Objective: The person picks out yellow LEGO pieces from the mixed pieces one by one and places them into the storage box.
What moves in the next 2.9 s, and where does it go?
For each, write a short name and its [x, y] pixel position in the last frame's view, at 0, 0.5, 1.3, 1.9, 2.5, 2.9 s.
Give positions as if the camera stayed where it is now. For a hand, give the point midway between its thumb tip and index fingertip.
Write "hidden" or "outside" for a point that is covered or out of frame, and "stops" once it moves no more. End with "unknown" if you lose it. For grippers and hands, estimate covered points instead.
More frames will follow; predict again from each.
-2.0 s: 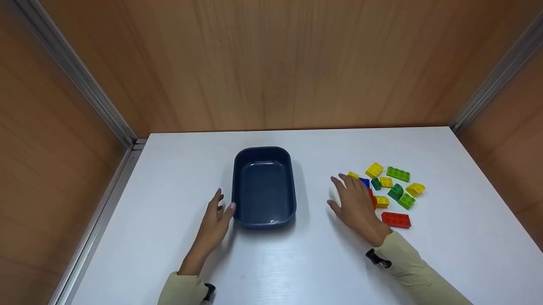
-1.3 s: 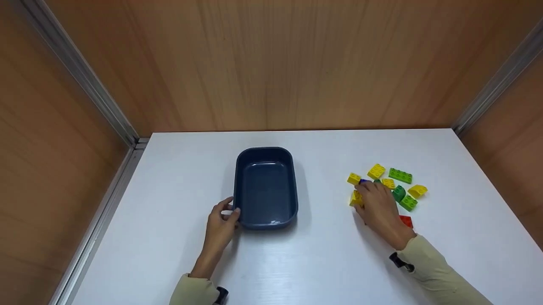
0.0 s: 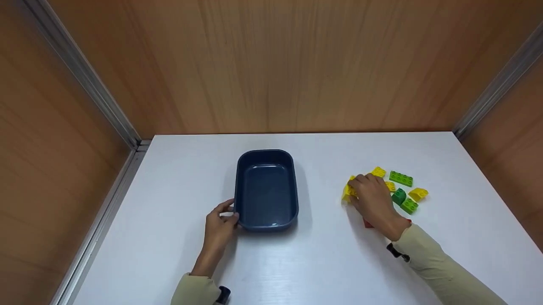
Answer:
tall yellow square LEGO brick: hidden [335, 185] [305, 173] [283, 168] [264, 167] [260, 168]

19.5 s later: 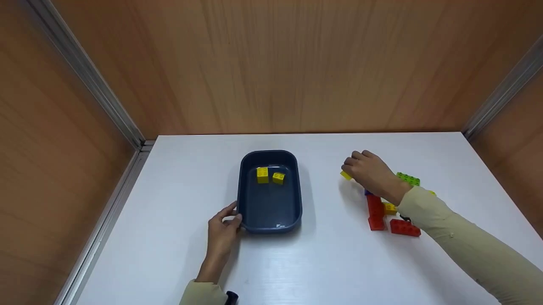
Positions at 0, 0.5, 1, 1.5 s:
yellow rectangular LEGO brick: hidden [333, 174] [318, 172] [299, 172]

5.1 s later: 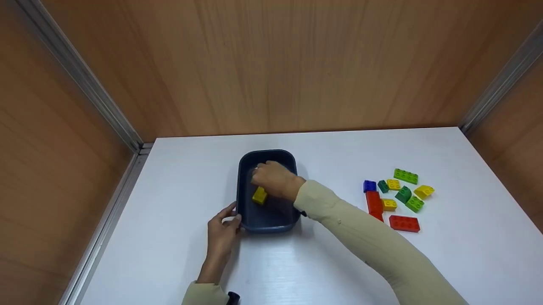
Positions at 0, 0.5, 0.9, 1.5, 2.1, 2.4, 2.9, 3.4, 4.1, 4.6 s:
right hand: [254, 187] [275, 180] [291, 177] [313, 179] [333, 184] [343, 189] [364, 194] [379, 203] [384, 206] [386, 203]

